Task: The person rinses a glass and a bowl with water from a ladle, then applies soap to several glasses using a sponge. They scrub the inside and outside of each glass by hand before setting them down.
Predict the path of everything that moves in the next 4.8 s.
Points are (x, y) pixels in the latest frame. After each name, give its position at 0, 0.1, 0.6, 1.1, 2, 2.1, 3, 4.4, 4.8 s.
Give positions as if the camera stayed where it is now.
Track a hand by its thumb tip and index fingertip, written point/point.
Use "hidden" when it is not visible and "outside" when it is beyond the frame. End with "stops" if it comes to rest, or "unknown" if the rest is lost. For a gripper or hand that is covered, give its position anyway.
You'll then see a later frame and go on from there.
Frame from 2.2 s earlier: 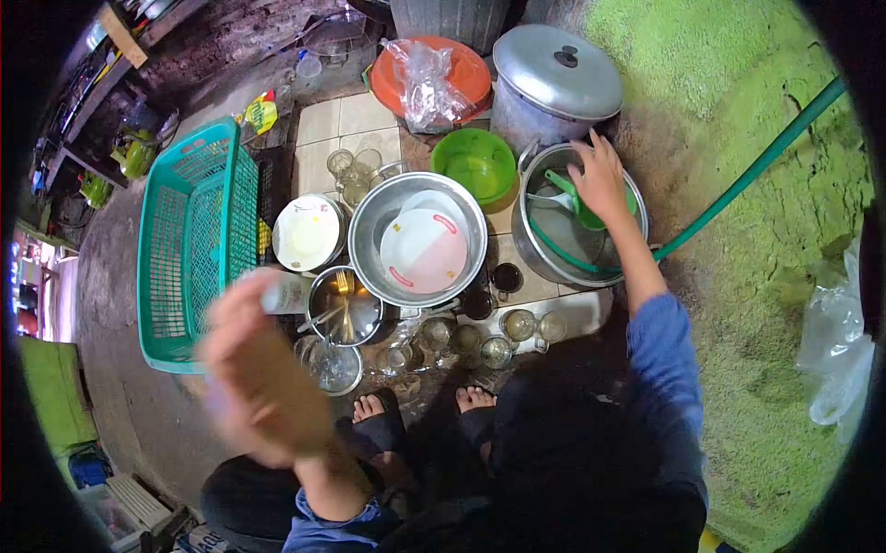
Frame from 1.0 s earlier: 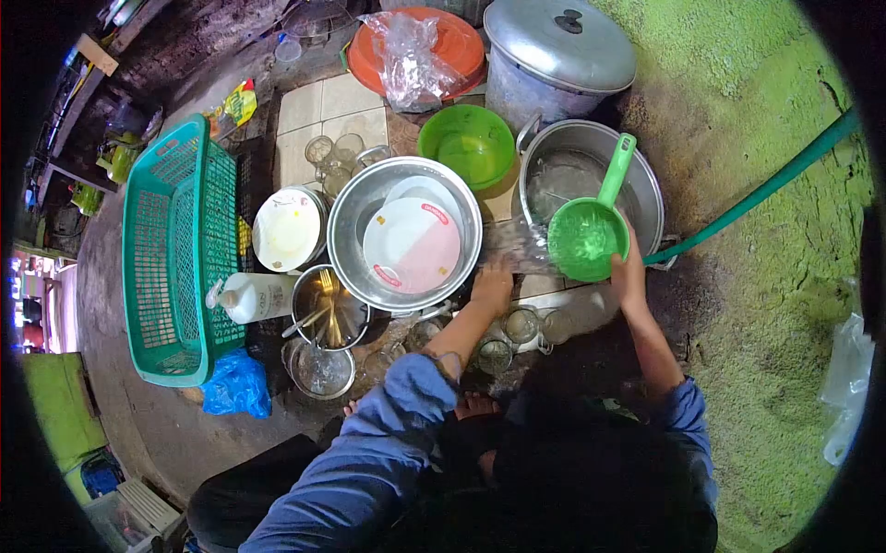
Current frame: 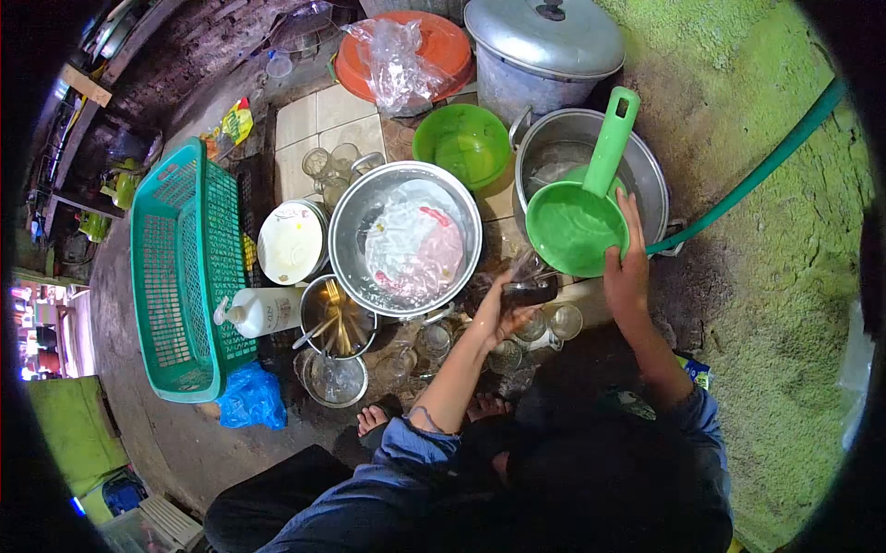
green plastic water ladle: (580, 221) (581, 220) (590, 201) (605, 181) (595, 215) (601, 212) (591, 220) (581, 227) (569, 230)
clear glass mug: (529, 289) (519, 289) (518, 284) (515, 280) (529, 275) (527, 276) (528, 271) hidden hidden
clear glass mug: (478, 292) (478, 292) (478, 292) (478, 292) (478, 292) (478, 292) (478, 292) (490, 301) (494, 303)
left hand: (512, 273)/(522, 278) (505, 273)/(533, 286) (536, 299)/(514, 261) (529, 301)/(512, 260) (521, 274)/(513, 280) (531, 282)/(515, 279) (534, 289)/(528, 268) (511, 314)/(482, 277) (505, 314)/(484, 285)
right hand: (619, 245)/(621, 194) (621, 244)/(622, 190) (637, 241)/(631, 185) (638, 236)/(633, 197) (618, 233)/(614, 199) (627, 231)/(625, 197) (623, 232)/(620, 199) (611, 240)/(617, 204) (604, 245)/(604, 205)

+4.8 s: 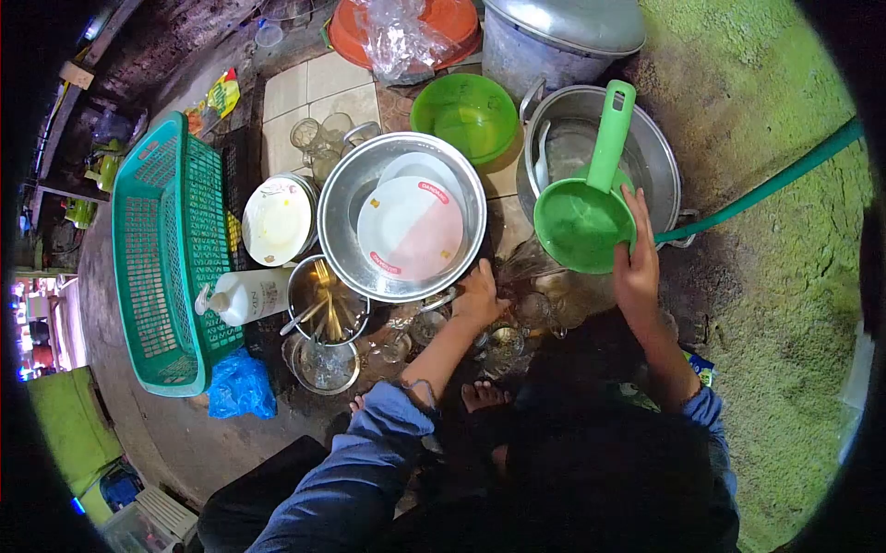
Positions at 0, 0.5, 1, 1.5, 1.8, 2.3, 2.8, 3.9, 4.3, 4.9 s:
green plastic water ladle: (586, 216) (591, 214) (607, 201) (608, 195) (589, 208) (616, 186) (593, 195) (587, 200) (592, 196) (603, 159)
clear glass mug: (496, 288) (519, 282) (529, 288) (531, 268) (537, 273) (516, 294) (500, 270) stops
left hand: (507, 299)/(486, 268) (521, 271)/(487, 262) (500, 261)/(518, 276) (544, 295)/(514, 244) (536, 304)/(517, 251) (493, 267)/(525, 292) (509, 301)/(509, 284) (495, 277)/(482, 254) (496, 278)/(484, 249) (448, 346)/(437, 325)
right hand: (624, 235)/(629, 193) (632, 239)/(640, 192) (651, 245)/(657, 188) (645, 254)/(644, 208) (628, 266)/(618, 229) (643, 219)/(659, 177) (623, 223)/(625, 184) (622, 223)/(622, 188) (621, 220)/(625, 184) (600, 257)/(603, 240)

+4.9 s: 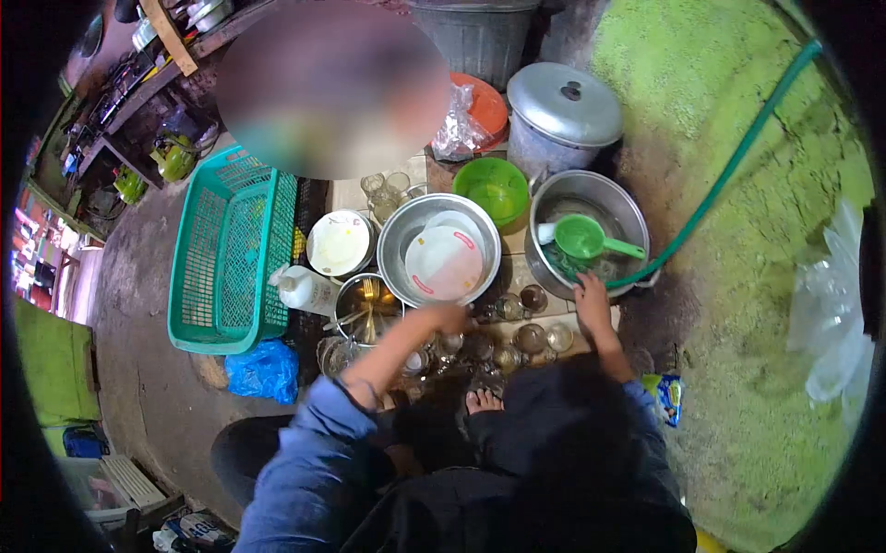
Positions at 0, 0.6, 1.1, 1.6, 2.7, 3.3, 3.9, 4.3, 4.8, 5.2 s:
green plastic bowl: (490, 191) (490, 191) (490, 191) (490, 191) (491, 188) (488, 184) (458, 162) (407, 222) (328, 221) (328, 232)
yellowish-brown sponge: hidden (616, 474) (614, 472) (624, 486) hidden (504, 191) (497, 195) hidden hidden hidden
left hand: (466, 334)/(459, 323) (323, 350)/(323, 324) (347, 368)/(344, 344) (329, 352)/(322, 324) (284, 311)/(278, 289) (287, 317)/(282, 286) (319, 270)/(324, 248) (368, 246)/(376, 258) (315, 239)/(326, 242) (324, 259)/(352, 271)
right hand: (578, 286)/(581, 275) (666, 463)/(665, 460) (597, 470)/(596, 466) (627, 472)/(633, 463) (497, 220)/(500, 223) (494, 169)/(495, 173) (478, 168)/(480, 163) (435, 264)/(417, 252) (452, 293)/(452, 283) (462, 306)/(467, 295)

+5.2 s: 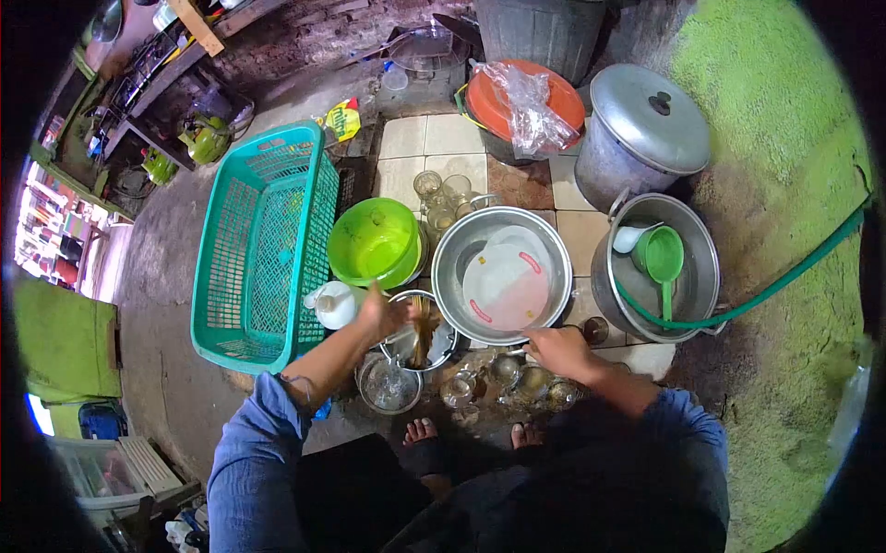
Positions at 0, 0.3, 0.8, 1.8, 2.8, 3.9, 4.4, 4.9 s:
metal basin holding plates: (501, 275) (502, 276) (515, 262) (547, 215) stops
clear glass mug: (594, 330) (594, 330) (594, 330) (594, 330) hidden (595, 331) (601, 335) (512, 346)
yellowish-brown sponge: hidden hidden hidden hidden (346, 280) hidden hidden (552, 341)
left hand: (369, 277)/(400, 290) (445, 292)/(453, 301) (463, 286)/(459, 284) (400, 300)/(401, 301) (323, 276)/(330, 257) (370, 310)/(379, 299) (401, 329)/(406, 324) (493, 359)/(496, 330)
right hand: (528, 349)/(534, 337) (524, 358)/(534, 348) (544, 338)/(553, 330) (554, 283)/(566, 265) (339, 278)/(334, 278) (600, 339)/(600, 339) (603, 347)/(607, 343) (538, 323)/(531, 334)

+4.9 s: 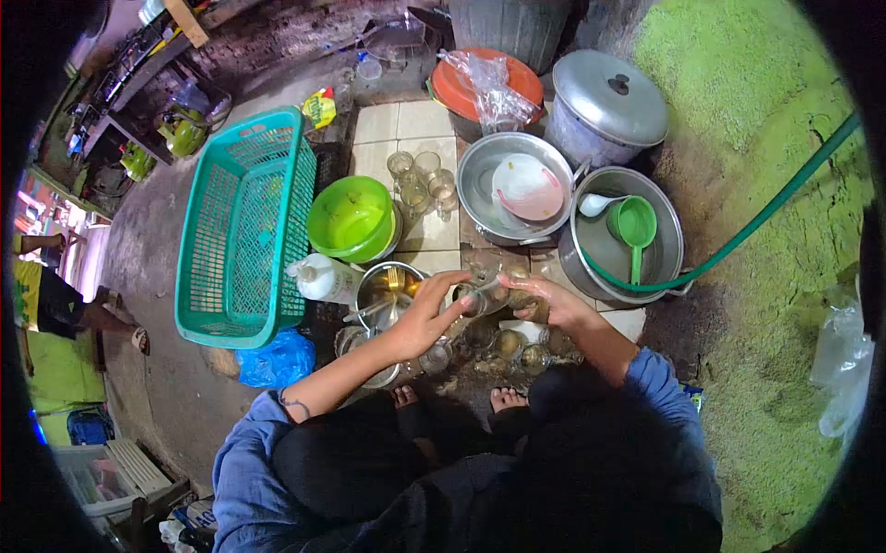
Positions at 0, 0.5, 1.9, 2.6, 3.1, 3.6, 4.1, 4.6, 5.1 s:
clear glass mug: (483, 294) (465, 280) (479, 290) (463, 293) (467, 318) (455, 335) (458, 295) (518, 296) (539, 269)
yellowish-brown sponge: (521, 290) (534, 224) (533, 245) (548, 222) (488, 290) (465, 313) (517, 270) (601, 251) (615, 251)
left hand: (465, 303)/(467, 278) (430, 197)/(425, 237) (455, 210)/(493, 215) (428, 203)/(456, 233) (477, 243)/(462, 290) (457, 244)/(459, 279) (444, 246)/(437, 282) (508, 294)/(496, 283) (531, 271)/(517, 272)
right hand: (506, 273)/(500, 286) (484, 172)/(493, 162) (484, 242)/(511, 209) (602, 185)/(556, 168) (477, 302)/(478, 292) (463, 323)/(457, 311) (530, 273)/(501, 251) (621, 251)/(607, 217) (638, 255)/(625, 230)

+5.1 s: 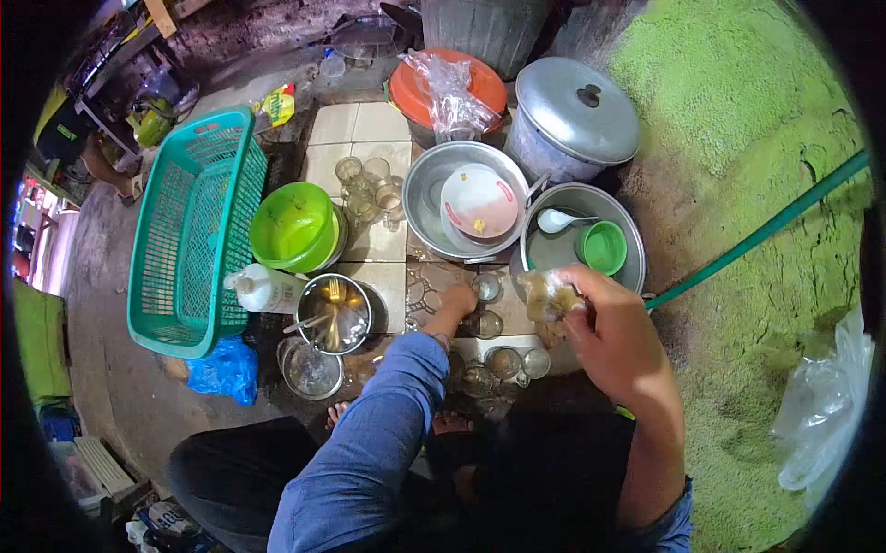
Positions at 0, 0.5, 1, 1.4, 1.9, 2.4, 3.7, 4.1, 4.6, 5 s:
clear glass mug: (486, 324) (485, 324) (452, 307) (401, 323) (336, 422) (295, 428) (310, 333) (318, 389) (333, 374) (348, 430)
yellowish-brown sponge: (548, 300) (535, 295) (528, 290) (485, 244) hidden hidden (299, 325) (287, 389) (393, 368) (397, 330)
left hand: (478, 289)/(465, 289) (480, 320)/(460, 318) (457, 311)/(440, 297) (402, 294)/(374, 292) (365, 347)/(329, 378) (318, 330)/(273, 374) (282, 273)/(323, 253) (300, 291)/(341, 290) (257, 286)/(283, 311) (263, 308)/(282, 369)
right hand: (576, 305)/(562, 275) (564, 303)/(551, 270) (551, 305)/(548, 266) (504, 265)/(504, 222) (344, 361)/(334, 343) (334, 353)/(314, 340) (294, 361)/(269, 311) (263, 397)/(244, 312) (382, 294)/(351, 287) (365, 326)/(348, 324)

